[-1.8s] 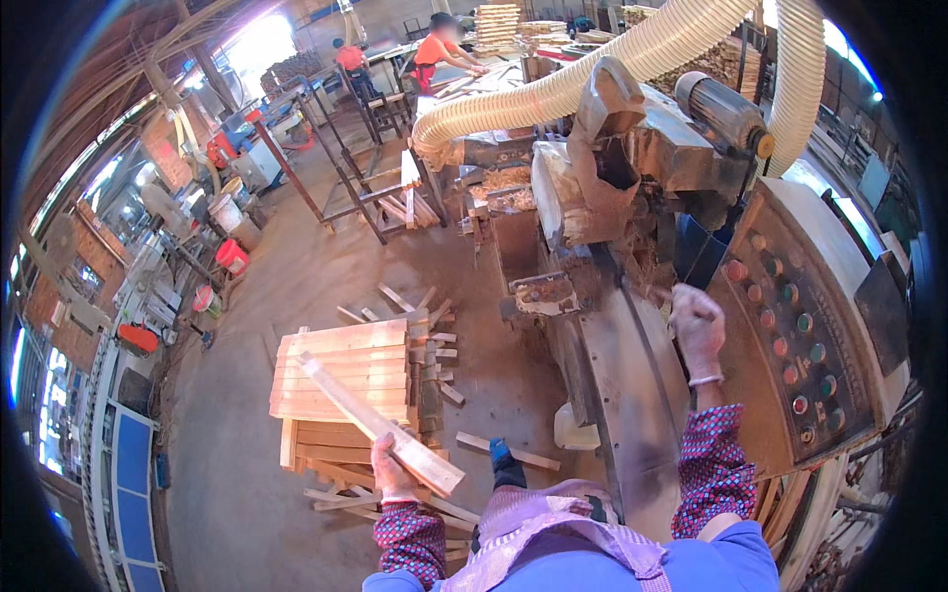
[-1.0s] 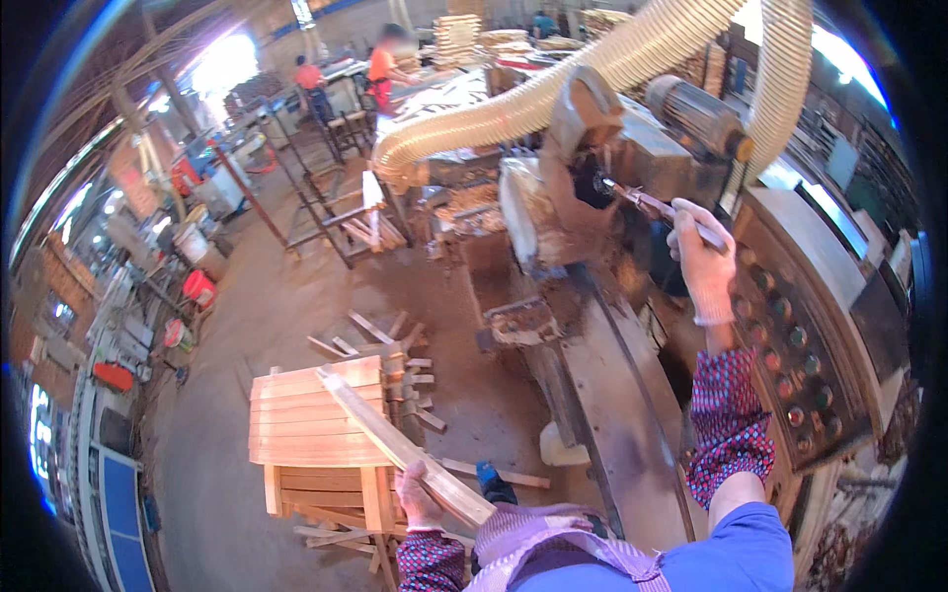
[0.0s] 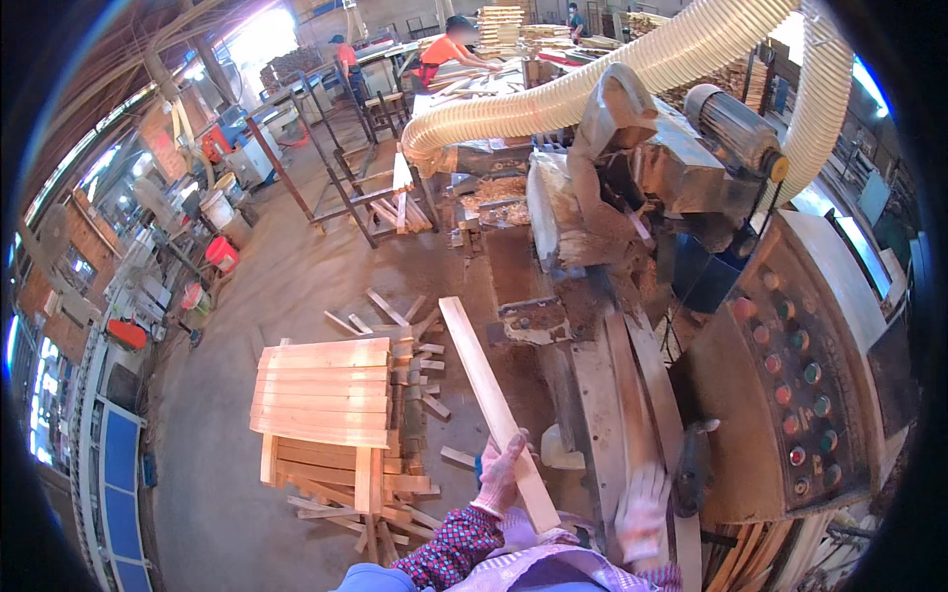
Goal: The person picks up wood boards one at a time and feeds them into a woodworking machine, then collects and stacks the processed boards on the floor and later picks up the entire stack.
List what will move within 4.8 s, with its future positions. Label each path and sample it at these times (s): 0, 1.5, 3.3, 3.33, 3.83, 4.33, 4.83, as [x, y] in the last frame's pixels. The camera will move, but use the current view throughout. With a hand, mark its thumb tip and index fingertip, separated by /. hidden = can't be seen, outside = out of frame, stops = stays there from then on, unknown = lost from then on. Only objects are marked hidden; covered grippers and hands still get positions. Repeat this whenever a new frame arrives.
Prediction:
curved wooden board: [496, 411] [610, 312] hidden hidden hidden hidden hidden
curved wooden board: [317, 434] [355, 440] hidden hidden hidden hidden hidden
curved wooden board: hidden [350, 448] [616, 325] [609, 316] [592, 291] hidden hidden
curved wooden board: [318, 417] hidden [324, 418] [322, 417] [394, 424] [627, 401] [610, 316]
curved wooden board: hidden hidden hidden hidden [383, 431] [467, 412] [466, 408]
left hand: [519, 435]/[519, 432] [385, 454]/[391, 451] [334, 415]/[342, 418] [333, 415]/[340, 417] [433, 449]/[434, 441] [493, 437]/[497, 435] [500, 427]/[502, 422]
right hand: [624, 496]/[643, 467] [532, 420]/[537, 390] [632, 390]/[641, 362] [629, 379]/[637, 352] [476, 500]/[479, 451] [623, 489]/[641, 463] [572, 421]/[577, 394]

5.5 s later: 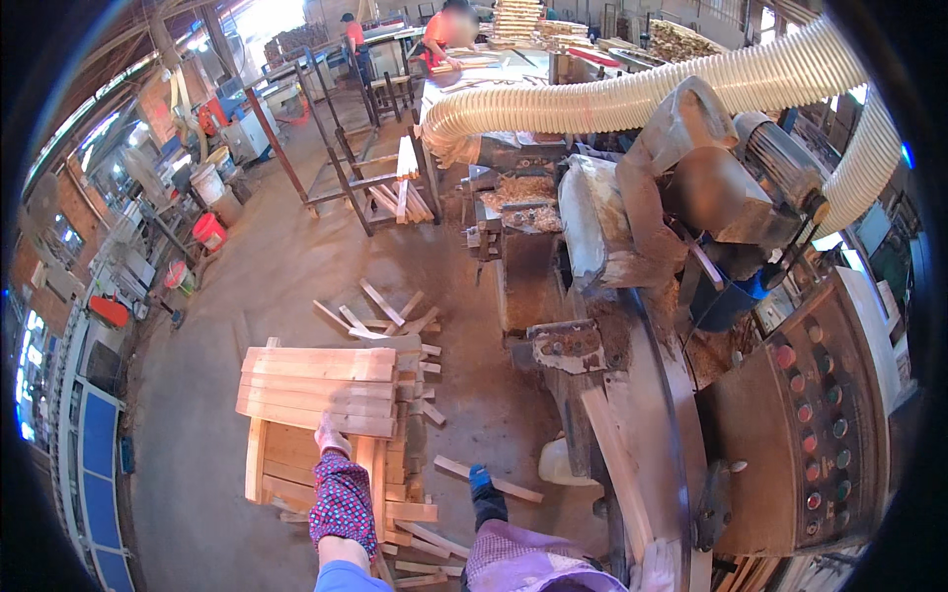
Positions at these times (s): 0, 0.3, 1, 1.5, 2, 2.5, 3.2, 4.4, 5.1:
curved wooden board: [621, 474] [623, 483] [670, 492] [679, 395] [679, 395] [679, 395] hidden hidden hidden
curved wooden board: [315, 419] [311, 427] [385, 468] [499, 447] [661, 521] [661, 431] [646, 352] hidden hidden
curved wooden board: hidden [311, 432] [386, 476] [489, 450] [577, 471] [519, 478] [528, 424] [635, 347] hidden
curved wooden board: [317, 403] [317, 403] [317, 403] [317, 403] [317, 403] [317, 403] [317, 403] [464, 454] [649, 352]
curved wooden board: hidden hidden hidden hidden hidden hidden hidden [456, 477] [519, 456]
left hand: [321, 411]/[329, 417] [315, 423]/[323, 421] [379, 460]/[389, 451] [508, 467]/[493, 449] [592, 489]/[581, 479] [527, 484]/[520, 480] [552, 465]/[551, 454] [502, 492]/[494, 482] [544, 476]/[538, 466]
right hand: [632, 556]/[650, 529] [636, 555]/[651, 529] [650, 575]/[674, 555] [610, 427]/[623, 395] outside/[647, 583] [652, 522]/[670, 499] [584, 521]/[600, 480] [532, 562]/[535, 519] [654, 407]/[661, 382]

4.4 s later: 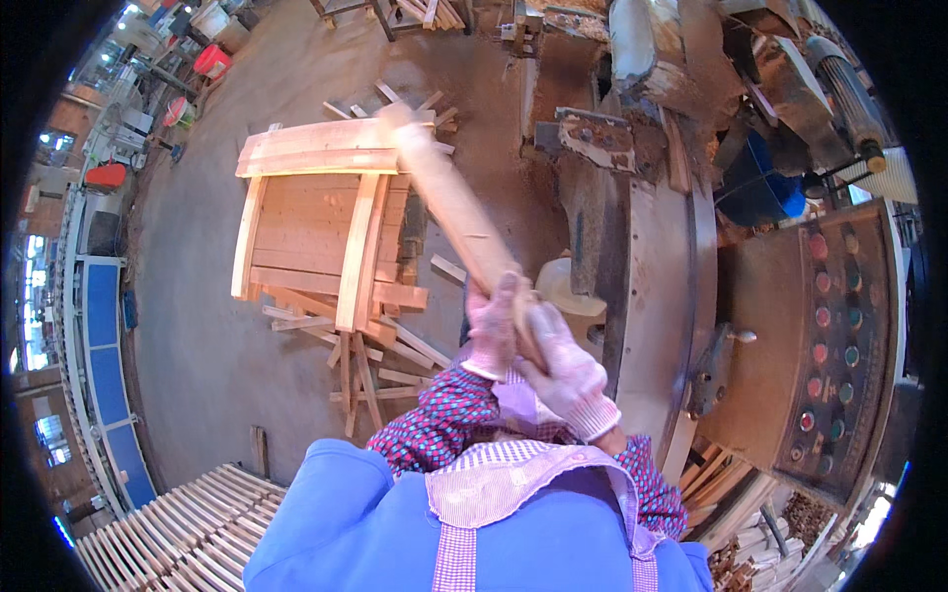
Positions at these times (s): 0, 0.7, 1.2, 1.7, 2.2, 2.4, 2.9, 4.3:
curved wooden board: [468, 226] [683, 179] [673, 134] hidden hidden hidden hidden hidden
curved wooden board: [459, 232] [535, 223] [655, 296] [678, 179] [683, 145] hidden hidden hidden
curved wooden board: [317, 163] [317, 163] [317, 163] [320, 169] [549, 226] [655, 313] [682, 185] hidden
curved wooden board: hidden hidden hidden [320, 172] [508, 216] [523, 227] [512, 198] [695, 149]
curved wooden board: [318, 147] [318, 147] [318, 147] [318, 147] [318, 147] [318, 147] [318, 147] [537, 220]
left hand: [505, 276]/[497, 265] [553, 269]/[547, 259] [437, 191]/[427, 184] [324, 173]/[334, 173] [522, 274]/[524, 268] [538, 275]/[536, 270] [530, 257]/[533, 248] [541, 291]/[533, 269]
right hand: [526, 368]/[537, 313] [677, 239]/[689, 217] [620, 419]/[644, 393] [680, 255]/[692, 232] [550, 380]/[583, 329] [612, 425]/[643, 401] [641, 264]/[659, 239] [549, 377]/[580, 320]

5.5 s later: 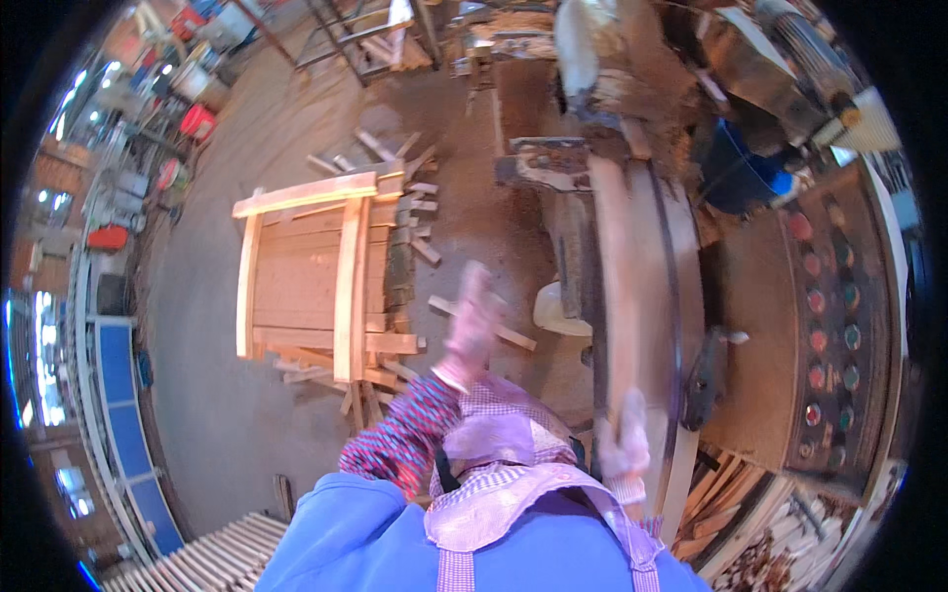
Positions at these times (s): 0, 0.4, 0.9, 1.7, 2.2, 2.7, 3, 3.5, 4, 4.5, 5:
curved wooden board: [619, 289] [640, 178] [618, 140] hidden hidden hidden hidden hidden hidden hidden hidden
curved wooden board: [304, 192] [307, 201] [357, 223] [656, 196] [638, 147] hidden hidden hidden hidden hidden hidden
curved wooden board: hidden [307, 207] [349, 227] [469, 276] [604, 293] [645, 183] [643, 171] hidden hidden hidden hidden
curved wooden board: [351, 281] [351, 281] [351, 281] [351, 281] [351, 281] [353, 277] [413, 283] [649, 314] [636, 182] hidden hidden
curved wooden board: hidden hidden hidden hidden hidden [344, 280] [399, 288] [512, 267] [501, 244] [657, 315] [637, 180]
left hand: [492, 303]/[474, 274] [312, 199]/[320, 208] [379, 246]/[388, 238] [474, 298]/[482, 293] [459, 323]/[423, 282] [375, 323]/[347, 309] [426, 315]/[430, 305] [543, 323]/[536, 310] [548, 310]/[532, 286] [288, 304]/[262, 296] [262, 300]/[257, 301]
right hand: [604, 424]/[628, 391] [661, 281]/[668, 256] [466, 295]/[473, 246] [652, 253]/[663, 228] [586, 431]/[616, 396] [649, 250]/[661, 224] [528, 309]/[539, 268] [620, 422]/[644, 396] [582, 318]/[591, 276] [634, 419]/[658, 398] [626, 220]/[637, 195]

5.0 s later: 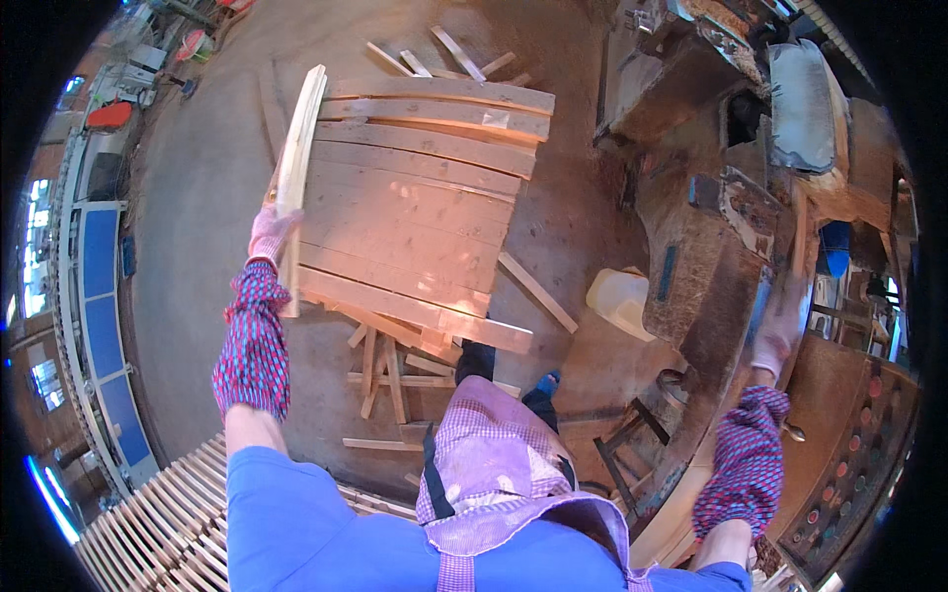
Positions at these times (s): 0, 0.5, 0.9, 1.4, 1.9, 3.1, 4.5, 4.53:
curved wooden board: [295, 185] [697, 382] [792, 365] [820, 304] hidden hidden hidden hidden
curved wooden board: [284, 185] [643, 323] [657, 356] [696, 310] [771, 332] hidden hidden hidden
curved wooden board: [415, 311] [415, 311] [415, 311] [415, 311] [386, 306] [785, 322] hidden hidden
curved wooden board: hidden hidden hidden hidden hidden [634, 357] [724, 401] [724, 405]
curved wooden board: [393, 278] [393, 278] [393, 278] [393, 278] [393, 278] [393, 278] [378, 296] [384, 299]
left hand: [302, 211]/[291, 209] [647, 392]/[647, 377] [658, 420]/[654, 399] [676, 405]/[670, 365] [393, 289]/[396, 289] [619, 357]/[618, 348] [369, 288]/[382, 282] [373, 291]/[385, 284]
right hand: [771, 295]/[788, 277] [634, 477]/[661, 436] [743, 409]/[763, 394] [653, 449]/[676, 405] [732, 415]/[751, 400] [757, 365]/[773, 348] [654, 502]/[685, 489] [653, 504]/[683, 491]

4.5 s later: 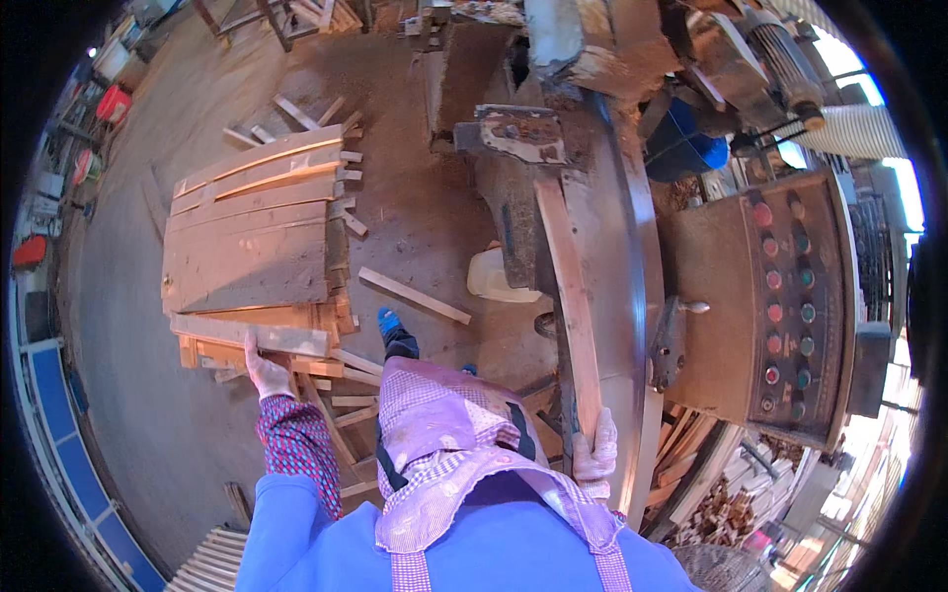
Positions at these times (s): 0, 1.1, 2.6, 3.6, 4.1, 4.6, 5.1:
curved wooden board: [573, 308] [626, 157] hidden hidden hidden hidden hidden
curved wooden board: [249, 333] [490, 280] hidden hidden hidden hidden hidden
curved wooden board: hidden [440, 260] [612, 207] hidden hidden hidden hidden
curved wooden board: [244, 297] [244, 297] [241, 304] [609, 342] [632, 202] hidden hidden
curved wooden board: hidden hidden hidden [503, 276] [434, 265] [593, 310] [620, 172]
left hand: [249, 335]/[258, 328] [484, 308]/[472, 286] [257, 294]/[262, 295] [525, 310]/[519, 302] [463, 299]/[464, 296] [320, 278]/[304, 280] [262, 293]/[268, 285]
right hand: [579, 439]/[603, 413] [516, 379]/[532, 324] [615, 307]/[628, 286] [589, 436]/[610, 412] [589, 252]/[603, 224] [583, 430]/[601, 405] [603, 230]/[620, 206]

